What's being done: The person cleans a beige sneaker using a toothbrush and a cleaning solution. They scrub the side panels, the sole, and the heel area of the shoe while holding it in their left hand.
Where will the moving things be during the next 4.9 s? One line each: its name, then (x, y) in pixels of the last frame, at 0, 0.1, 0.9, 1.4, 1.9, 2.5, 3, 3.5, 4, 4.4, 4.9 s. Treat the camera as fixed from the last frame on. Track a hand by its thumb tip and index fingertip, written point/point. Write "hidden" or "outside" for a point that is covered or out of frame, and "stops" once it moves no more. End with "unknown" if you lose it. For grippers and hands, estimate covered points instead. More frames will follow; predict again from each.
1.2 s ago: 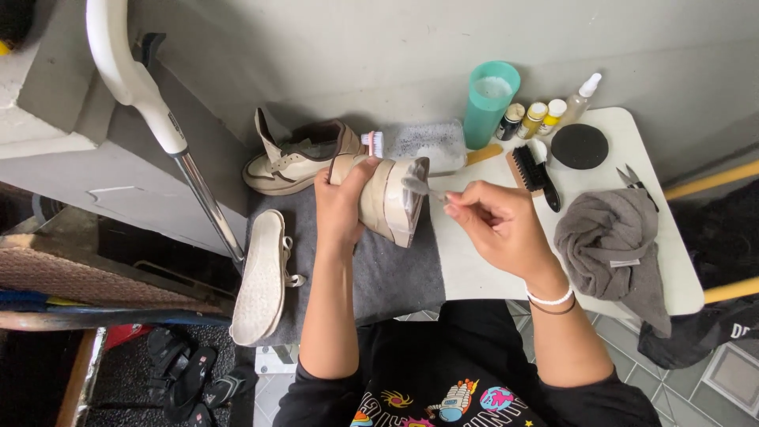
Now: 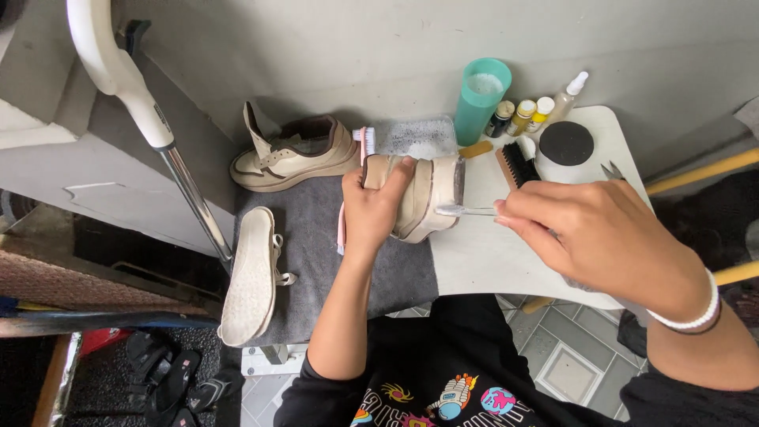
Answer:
beige sneaker: (417, 197) (416, 195) (407, 177) (408, 176) (404, 173) (405, 178) (408, 178) (409, 179) (408, 173) (409, 166) (406, 163)
clear-handled toothbrush: (484, 211) (482, 194) (456, 217) (460, 208) (462, 197) (456, 216) (464, 200) (467, 207) (468, 196) (478, 161) (465, 169)
left hand: (407, 158)/(385, 194) (406, 156)/(376, 196) (397, 136)/(387, 167) (396, 138)/(389, 169) (389, 134)/(382, 168) (390, 137)/(365, 176) (392, 138)/(371, 177) (395, 136)/(369, 180) (394, 127)/(371, 170) (394, 111)/(375, 141) (389, 107)/(367, 143)
right hand: (508, 217)/(531, 225) (506, 201)/(516, 204) (475, 220)/(478, 229) (476, 207)/(490, 228) (485, 197)/(485, 207) (477, 218)/(477, 224) (479, 195)/(505, 224) (483, 206)/(505, 226) (481, 197)/(505, 217) (491, 167)/(502, 178) (478, 171)/(499, 190)

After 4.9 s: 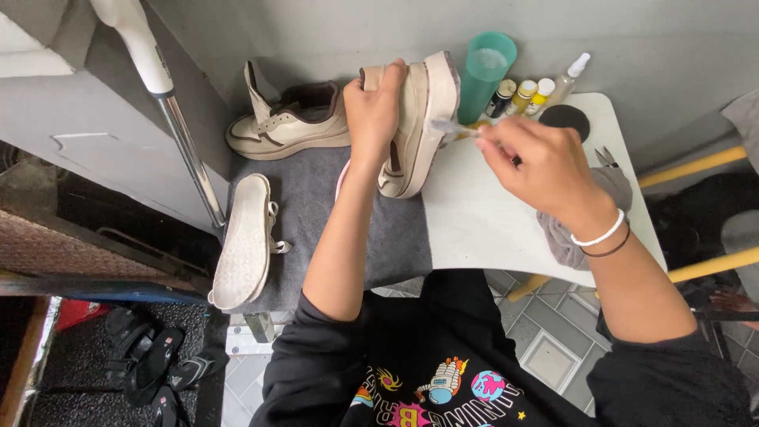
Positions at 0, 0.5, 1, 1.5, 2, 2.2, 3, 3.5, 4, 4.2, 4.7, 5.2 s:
beige sneaker: (414, 122) (420, 122) (423, 120) (421, 120) (419, 120) (414, 116) (410, 116) (415, 119) (383, 122) (380, 123) (376, 123) (382, 127)
clear-handled toothbrush: (472, 132) (476, 123) (469, 145) (485, 121) (489, 130) (475, 122) (458, 143) (458, 142) (497, 130) (466, 145) (475, 146) (487, 138)
left hand: (400, 63)/(376, 99) (407, 63)/(381, 102) (410, 62)/(385, 100) (405, 63)/(386, 83) (404, 64)/(389, 86) (399, 60)/(386, 80) (396, 61)/(375, 78) (399, 65)/(386, 83) (361, 73)/(338, 84) (357, 75)/(338, 87) (353, 76)/(336, 87) (368, 78)/(340, 89)
right hand: (484, 134)/(504, 153) (486, 125)/(509, 147) (481, 146)/(501, 161) (499, 122)/(504, 132) (500, 136)/(501, 136) (486, 124)/(498, 137) (471, 146)/(488, 164) (469, 145)/(480, 154) (504, 139)/(505, 149) (472, 153)/(471, 156) (477, 153)/(482, 151) (492, 147)/(494, 138)

